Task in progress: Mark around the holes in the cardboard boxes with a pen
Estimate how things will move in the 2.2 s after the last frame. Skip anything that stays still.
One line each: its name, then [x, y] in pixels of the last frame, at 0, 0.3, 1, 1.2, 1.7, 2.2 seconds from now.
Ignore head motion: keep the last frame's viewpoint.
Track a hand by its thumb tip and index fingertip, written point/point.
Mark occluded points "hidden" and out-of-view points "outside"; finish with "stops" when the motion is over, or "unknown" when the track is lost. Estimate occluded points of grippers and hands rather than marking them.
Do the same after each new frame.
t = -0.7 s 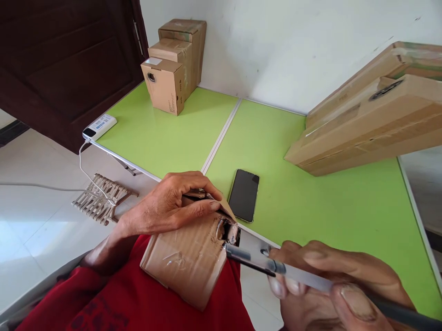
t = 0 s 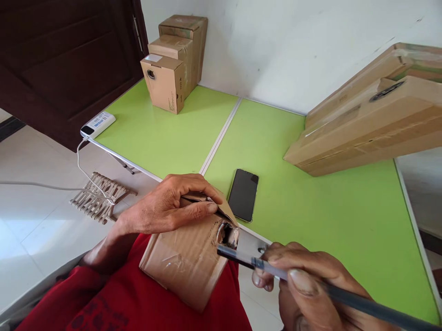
black and grey pen: hidden [285, 212] [275, 187] [271, 182] [263, 179] [263, 179]
black smartphone in clear case: [243, 194] [243, 194] [243, 194] [243, 194] [244, 189] [233, 188]
small cardboard box with torn corner hole: [189, 251] [189, 251] [190, 241] [189, 238] [186, 239] [176, 238]
left hand: [220, 205]/[227, 208] [218, 206]/[225, 207] [211, 203]/[219, 203] [212, 203]/[218, 202] [210, 202]/[214, 203] [202, 199]/[207, 201]

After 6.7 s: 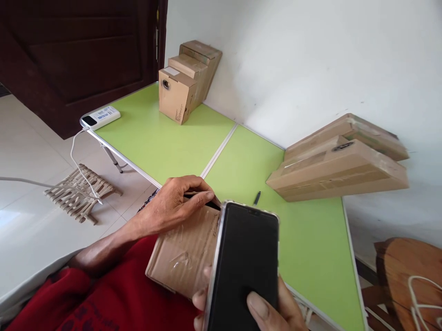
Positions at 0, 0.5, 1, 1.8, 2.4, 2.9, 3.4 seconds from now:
black smartphone in clear case: hidden hidden [301, 283] [280, 216] [282, 214] [235, 194] [233, 195]
small cardboard box with torn corner hole: [185, 248] [185, 244] [201, 240] [213, 235] [207, 236] [212, 242] [211, 246]
left hand: [214, 192]/[216, 202] [220, 185]/[218, 198] [231, 181]/[215, 188] [233, 193]/[218, 195] [229, 196]/[221, 203] [235, 201]/[230, 207] [238, 203]/[234, 208]

